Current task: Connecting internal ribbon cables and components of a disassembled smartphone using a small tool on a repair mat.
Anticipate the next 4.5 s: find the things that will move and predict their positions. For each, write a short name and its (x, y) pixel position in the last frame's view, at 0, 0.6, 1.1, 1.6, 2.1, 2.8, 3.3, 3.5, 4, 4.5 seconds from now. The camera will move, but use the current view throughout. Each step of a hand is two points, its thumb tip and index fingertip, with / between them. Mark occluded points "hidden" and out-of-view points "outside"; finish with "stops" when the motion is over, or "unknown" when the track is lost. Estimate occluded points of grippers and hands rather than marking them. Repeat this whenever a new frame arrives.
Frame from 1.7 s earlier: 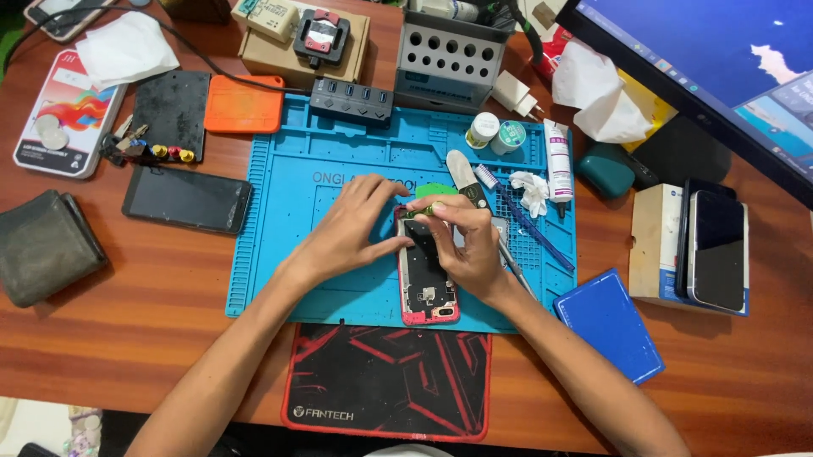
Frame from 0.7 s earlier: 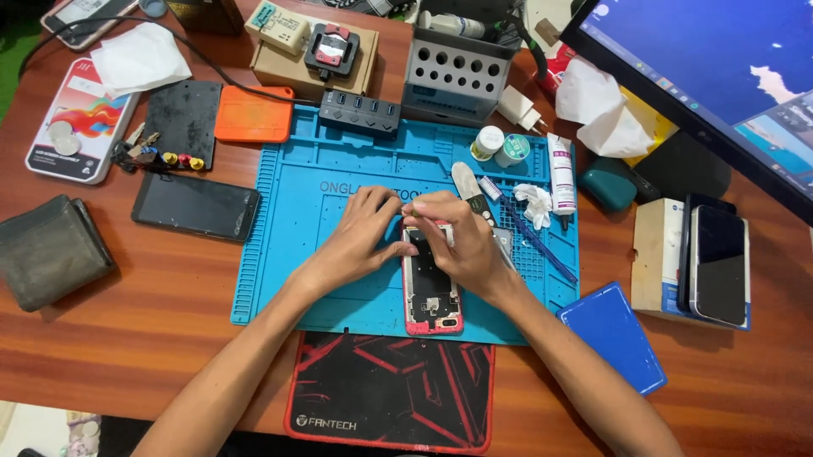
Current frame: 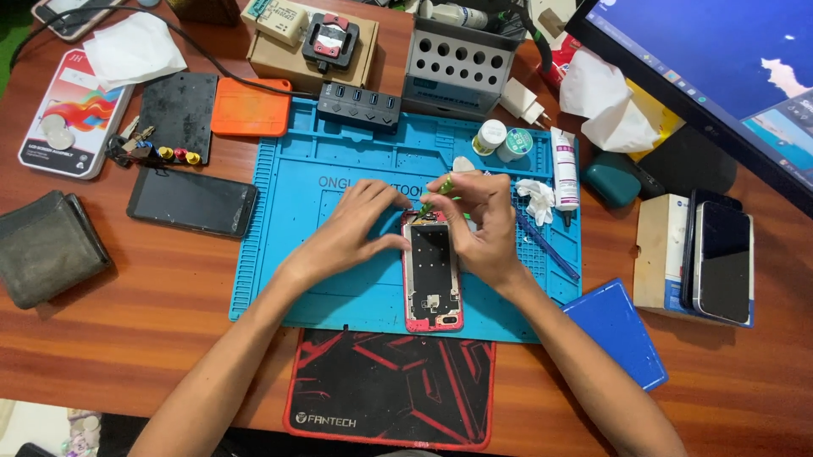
green precision screwdriver: (438, 194) (455, 193) (453, 195) (431, 208) (442, 203) (451, 199) (447, 203) (437, 210) (434, 211) (447, 204)
left hand: (412, 249)/(409, 214) (400, 224)/(399, 221) (396, 221)/(410, 226) (379, 205)/(390, 213) (395, 226)/(406, 222) (397, 223)/(415, 231) (374, 214)/(387, 223) (389, 224)/(386, 226) (397, 235)/(389, 231) (399, 241)/(392, 239)
right hand: (438, 197)/(452, 175) (459, 194)/(480, 168) (456, 197)/(476, 170) (426, 213)/(439, 196) (442, 203)/(464, 184) (452, 199)/(474, 179) (446, 203)/(468, 185) (434, 213)/(453, 194) (432, 214)/(448, 196) (446, 203)/(467, 185)

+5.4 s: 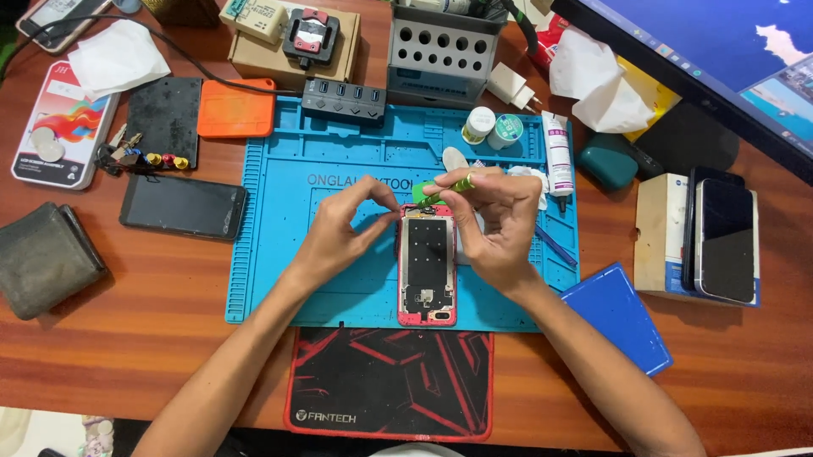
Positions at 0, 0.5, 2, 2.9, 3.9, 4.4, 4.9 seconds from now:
green precision screwdriver: (447, 192) (435, 201) (419, 200) (405, 197) (413, 192) (402, 189) (444, 171)
left hand: (396, 215)/(397, 208) (399, 218)/(402, 211) (375, 220)/(402, 206) (412, 250)/(407, 197) (417, 250)/(404, 209) (424, 258)/(408, 204) (424, 259)/(413, 209)
right hand: (447, 195)/(476, 172) (437, 209)/(460, 189) (422, 206)/(434, 186) (406, 202)/(413, 184) (409, 197)/(419, 188) (406, 199)/(404, 186) (445, 160)/(451, 152)

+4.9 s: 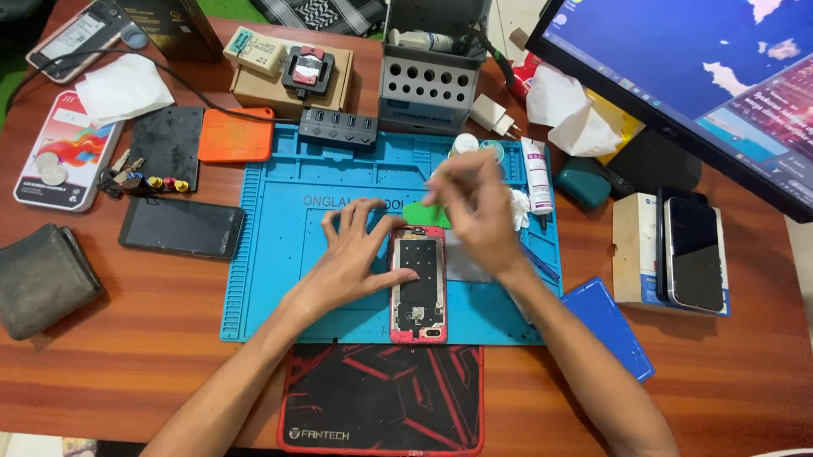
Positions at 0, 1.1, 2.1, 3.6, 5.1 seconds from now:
green precision screwdriver: (432, 190) hidden (461, 227) (454, 196) (442, 177)
opened red smartphone: (418, 284) (396, 288) (399, 288) (414, 266) (414, 266)
grey phone inner cover: (465, 258) (451, 256) (483, 240) stops
left hand: (415, 276)/(403, 227) (383, 279)/(356, 239) (370, 283)/(358, 226) (383, 168)/(387, 165) (408, 203)/(412, 201)
right hand: (433, 181)/(438, 173) (429, 271)/(438, 226) (449, 241)/(447, 240) (457, 207)/(446, 183) (437, 182)/(438, 164)

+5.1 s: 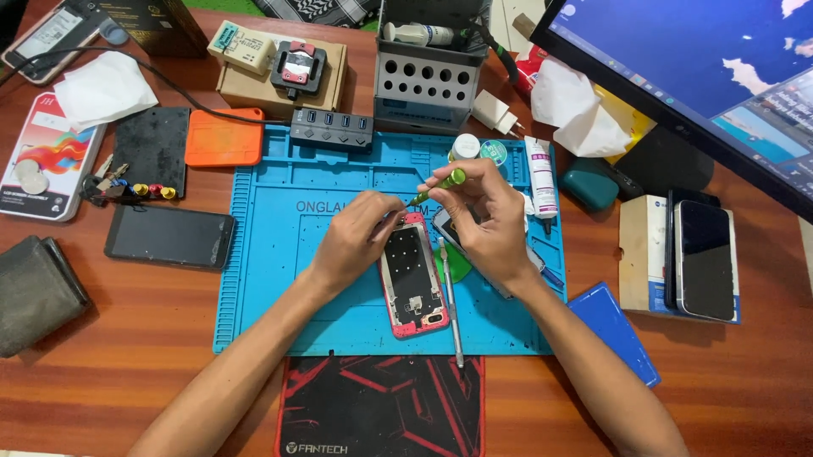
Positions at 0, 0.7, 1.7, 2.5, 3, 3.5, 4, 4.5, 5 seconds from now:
green precision screwdriver: (440, 187) (451, 187) (446, 196) (447, 197) (444, 197) (455, 185) stops
right hand: (434, 192)/(435, 173) (444, 187)/(455, 178) (437, 196)/(438, 187) (439, 197)/(443, 187) (438, 196)/(444, 184) (458, 184)/(469, 171) (458, 186)/(470, 174) (451, 193)/(460, 183) (455, 191)/(465, 180)

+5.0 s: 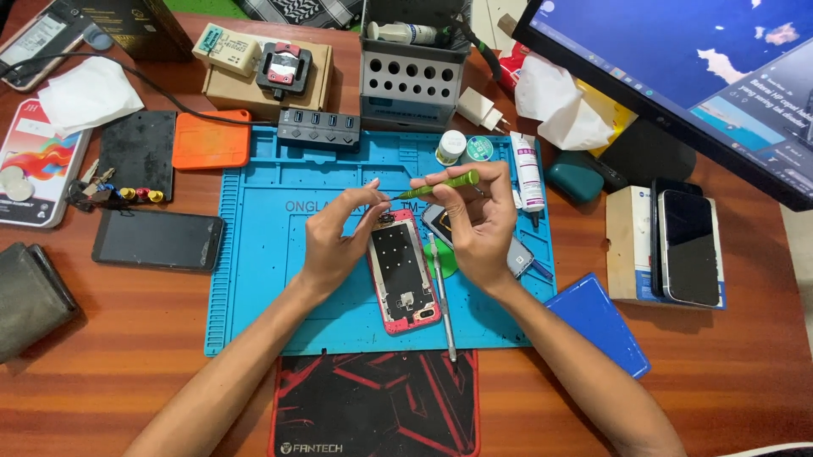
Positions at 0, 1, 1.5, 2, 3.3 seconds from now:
green precision screwdriver: (443, 184) (429, 185) (423, 189) (422, 201) (415, 189)
left hand: (383, 206)/(385, 201) (381, 227)/(402, 195) (379, 233)/(405, 193) (349, 189)/(370, 171) (354, 174)/(367, 166)
right hand: (441, 186)/(451, 175) (421, 191)/(428, 177) (414, 196)/(421, 187) (408, 208)/(427, 192) (419, 189)/(415, 169)

